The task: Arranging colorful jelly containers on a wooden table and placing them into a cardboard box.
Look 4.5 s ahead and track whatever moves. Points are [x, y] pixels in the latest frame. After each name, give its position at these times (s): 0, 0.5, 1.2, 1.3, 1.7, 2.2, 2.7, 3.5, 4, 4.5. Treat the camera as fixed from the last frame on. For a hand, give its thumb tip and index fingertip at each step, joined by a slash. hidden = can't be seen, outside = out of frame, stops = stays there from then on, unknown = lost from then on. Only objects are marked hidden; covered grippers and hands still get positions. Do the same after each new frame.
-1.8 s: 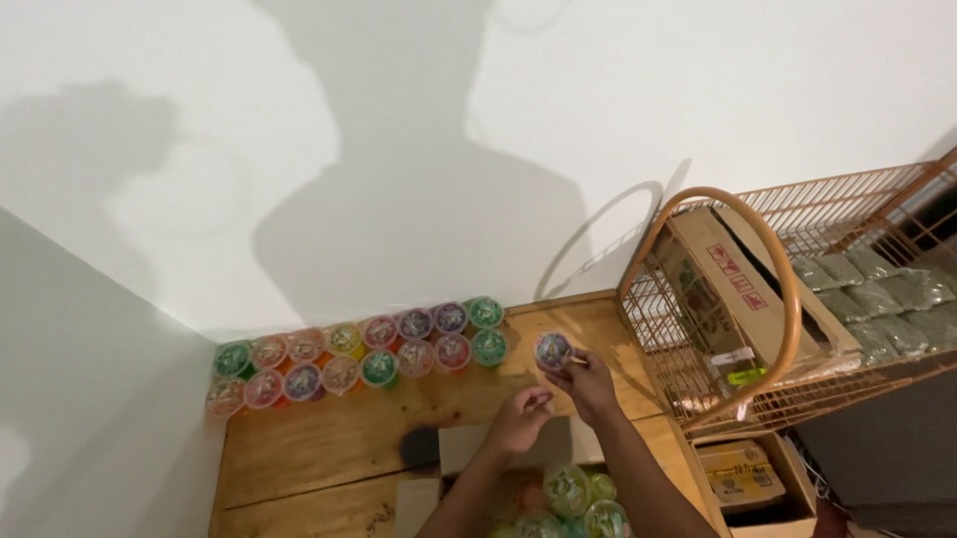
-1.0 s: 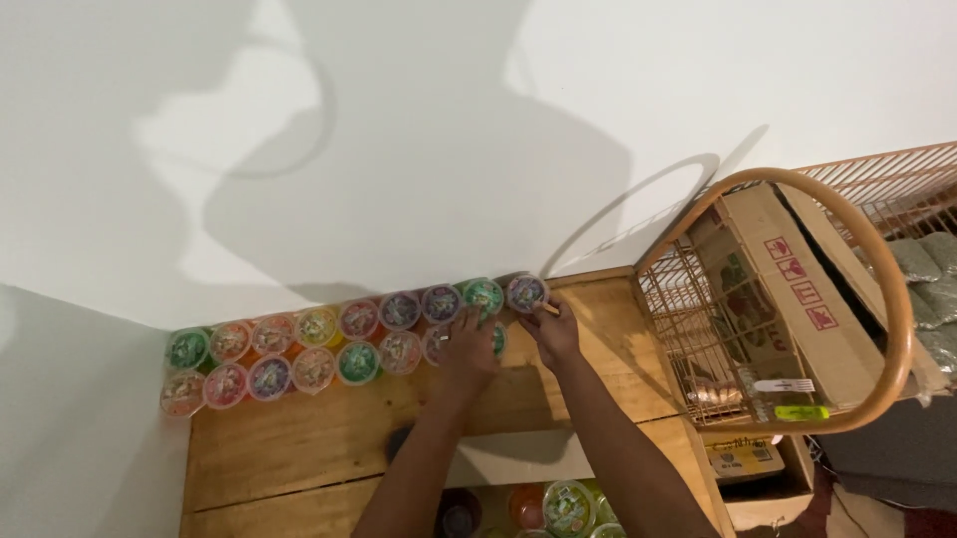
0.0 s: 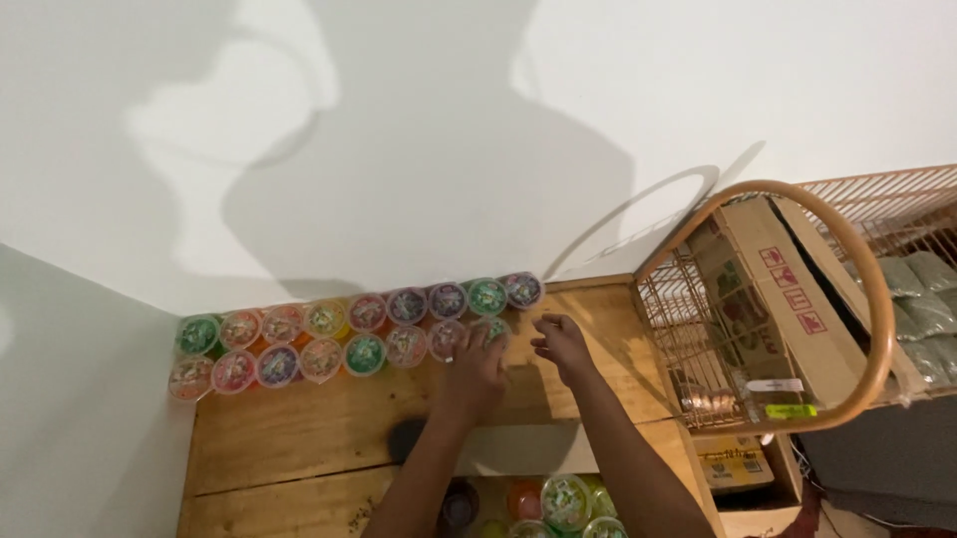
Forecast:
yellow jelly cup: [529, 531] [529, 531] outside outside [544, 535] outside [549, 496] [536, 357] [533, 336] [534, 328]
left hand: [496, 365]/[500, 337] [520, 517]/[518, 503] [518, 535]/[516, 520] [516, 532]/[514, 518] [533, 522]/[528, 515] outside [526, 508]/[527, 481] [541, 383]/[518, 361] [550, 373]/[533, 354] [544, 398]/[537, 380]
right hand: [537, 318]/[542, 317] [561, 484]/[567, 482] outside outside outside outside outside/[579, 482] [544, 380]/[552, 340] [536, 359]/[550, 319] [540, 362]/[567, 318]

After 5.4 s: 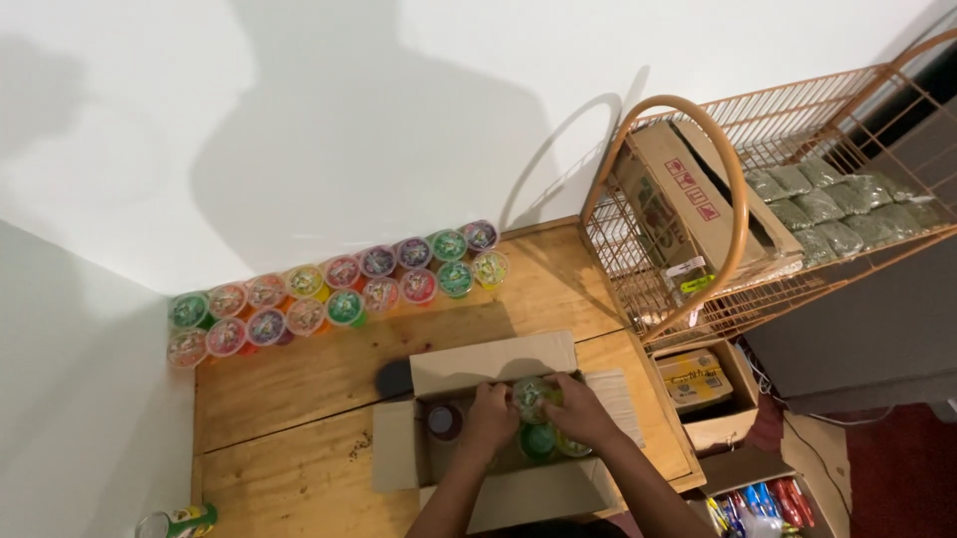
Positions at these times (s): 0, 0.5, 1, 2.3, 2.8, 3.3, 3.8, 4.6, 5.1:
yellow jelly cup: [534, 399] [528, 401] [535, 375] [536, 263] [516, 231] [518, 218] [518, 229] stops
yellow jelly cup: [574, 442] [574, 442] [574, 442] [574, 442] [574, 442] [574, 442] [574, 442] [580, 435] [564, 379]
left hand: [514, 405]/[509, 396] [508, 387]/[504, 387] [520, 373]/[512, 356] [543, 300]/[524, 283] [548, 290]/[536, 270] [544, 288]/[537, 270] [554, 378]/[550, 377] [560, 420]/[560, 412] [541, 366]/[540, 352]
right hand: [539, 403]/[544, 380] [538, 406]/[545, 382] [554, 369]/[551, 364] [550, 272]/[554, 267] [528, 238]/[533, 236] [532, 230]/[534, 225] [573, 344]/[574, 346] [595, 420]/[606, 413] [586, 366]/[591, 374]

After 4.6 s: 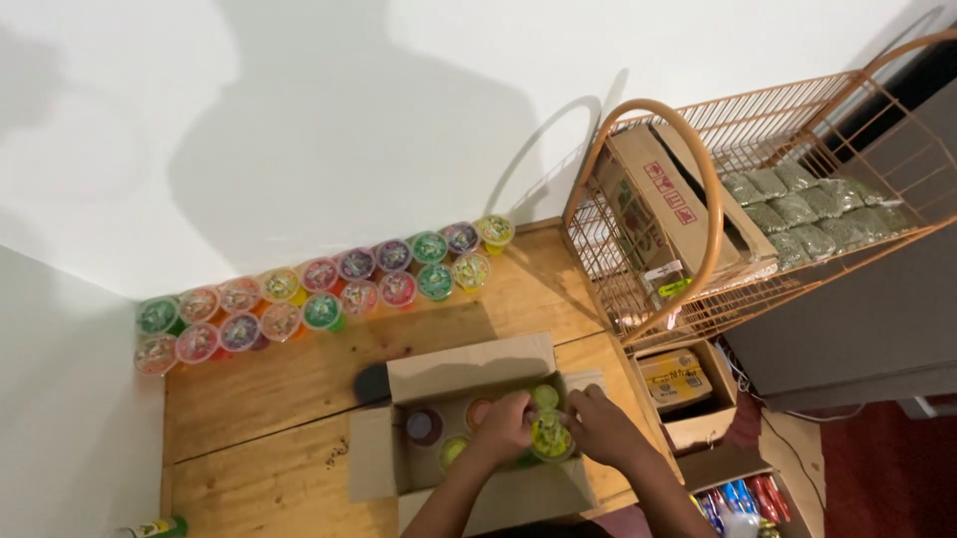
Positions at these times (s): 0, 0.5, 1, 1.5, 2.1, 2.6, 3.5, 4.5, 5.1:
yellow jelly cup: [550, 435] [532, 379] [526, 363] [527, 310] [500, 259] stops
yellow jelly cup: [546, 398] [546, 398] [546, 398] [546, 398] [546, 398] [546, 398] [537, 401] [550, 358] [563, 306]
left hand: [530, 420]/[530, 412] [507, 368]/[507, 353] [509, 346]/[508, 339] [514, 313]/[507, 313] [502, 317]/[500, 310] [501, 339]/[501, 332] [541, 448]/[534, 430] [541, 348]/[542, 344] [550, 301]/[548, 297]
right hand: [564, 420]/[575, 413] [554, 367]/[559, 375] [544, 365]/[545, 321] [538, 296]/[532, 291] [510, 251]/[511, 248] [509, 264]/[516, 265] [544, 421]/[535, 388] [579, 361]/[582, 336] [578, 301]/[595, 270]

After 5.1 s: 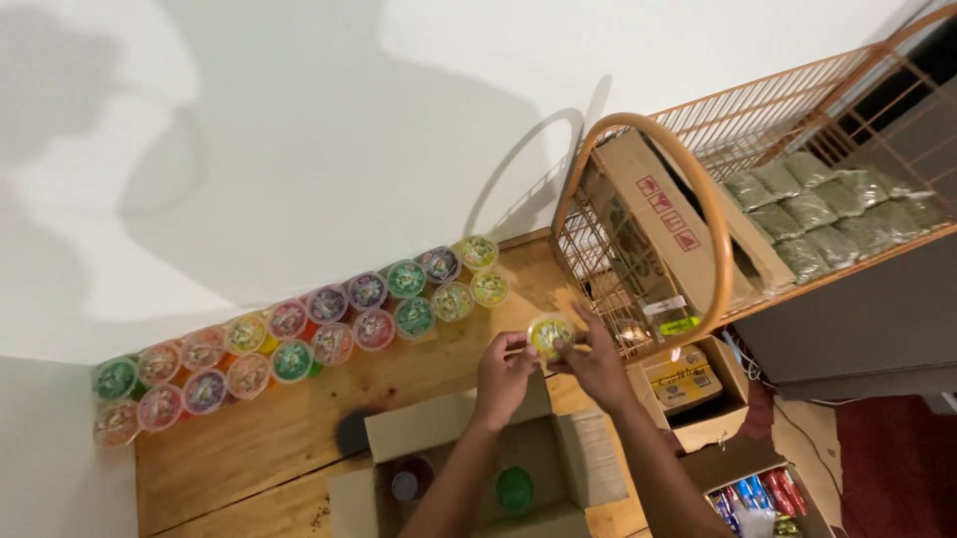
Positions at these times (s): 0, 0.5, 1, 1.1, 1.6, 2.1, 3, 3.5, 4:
yellow jelly cup: [550, 336] [523, 266] [513, 250] [516, 253] [515, 237] stops
green jelly cup: [513, 489] [513, 489] [513, 489] [513, 489] [513, 489] [507, 477] [541, 443] [532, 403] [560, 378]
left hand: [532, 346]/[530, 338] [524, 312]/[512, 296] [519, 325]/[515, 309] [520, 332]/[515, 314] [488, 395]/[492, 387] [499, 495]/[497, 482] [501, 453]/[506, 454] [505, 413]/[513, 423] [539, 363]/[540, 363]
right hand: [562, 345]/[579, 306] [527, 263]/[535, 255] [514, 245]/[524, 238] [514, 246]/[526, 241] [530, 347]/[526, 345] [495, 502]/[494, 469] [547, 419]/[529, 426] [541, 438]/[546, 398] [568, 400]/[582, 365]

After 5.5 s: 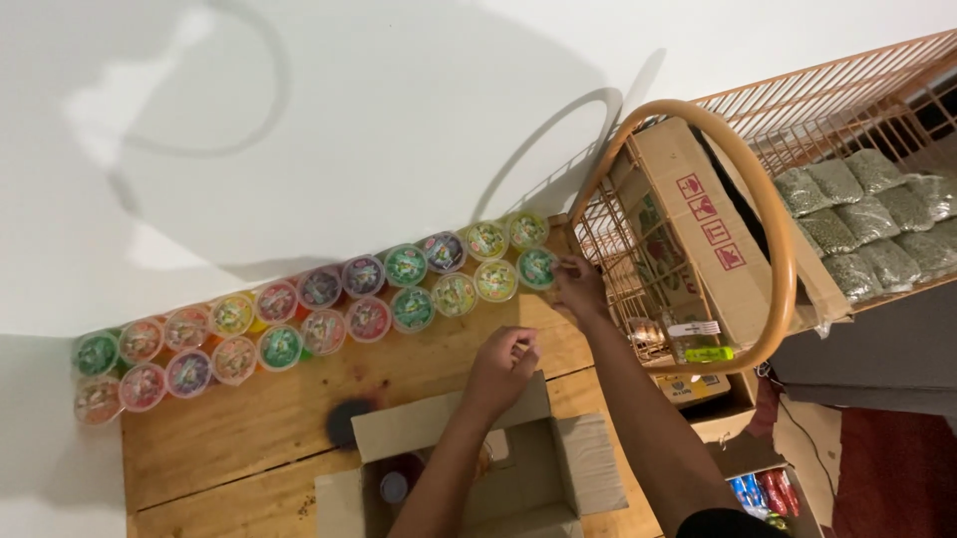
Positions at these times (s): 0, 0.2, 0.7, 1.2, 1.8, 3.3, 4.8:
orange jelly cup: [465, 468] [465, 468] [465, 468] [469, 487] [534, 433] [593, 365] [560, 227]
yellow jelly cup: [446, 501] [446, 501] [446, 501] [454, 513] [452, 506] [512, 487] [515, 493]
left hand: [536, 348]/[533, 334] [520, 387]/[521, 376] [446, 512]/[443, 487] outside/[442, 526] [402, 518]/[428, 514] [518, 519]/[506, 469] [579, 419]/[580, 404]
right hand: [553, 263]/[559, 259] [565, 297]/[572, 296] [480, 510]/[472, 463] [460, 528]/[446, 504] [572, 476]/[559, 457] [580, 402]/[602, 369] [565, 231]/[568, 236]

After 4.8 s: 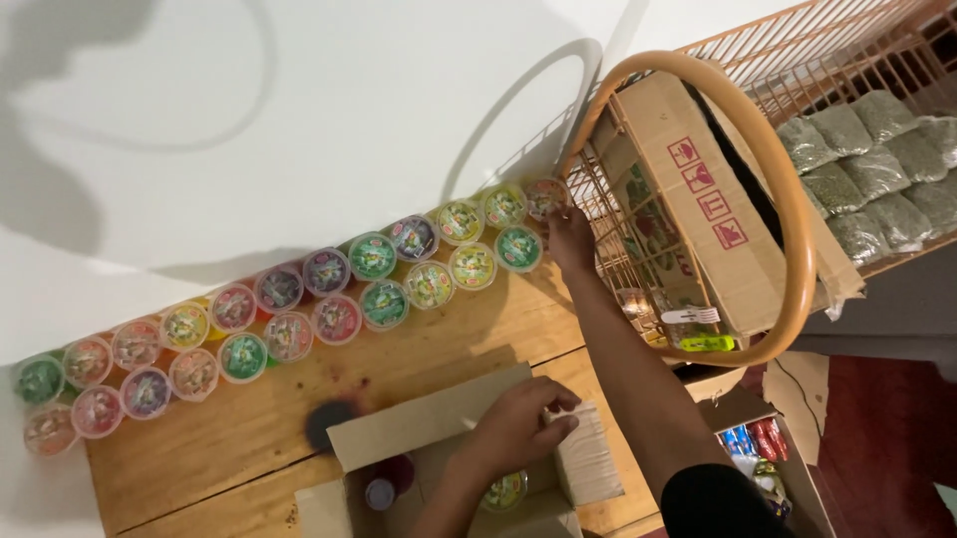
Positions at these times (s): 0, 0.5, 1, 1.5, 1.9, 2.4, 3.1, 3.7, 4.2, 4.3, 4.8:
yellow jelly cup: [504, 487] [504, 487] [500, 495] [504, 519] outside [588, 462] [586, 290] [576, 243] [579, 232] stops
left hand: [572, 422]/[573, 404] [536, 468]/[533, 448] [477, 486]/[476, 467] [478, 496]/[478, 495] [505, 504]/[507, 496] [573, 454]/[572, 433] [586, 336]/[570, 306] [581, 343]/[565, 311] [551, 400]/[551, 383] [533, 416]/[534, 401] [419, 536]/[418, 505]
right hand: [551, 206]/[555, 209] [553, 259]/[562, 259] [518, 491]/[528, 457] [525, 534]/[520, 489] outside/[517, 518] [601, 476]/[609, 440] [603, 297]/[615, 292] [587, 251]/[600, 236] [587, 280]/[595, 273] [582, 301]/[590, 292] [461, 505]/[463, 491]

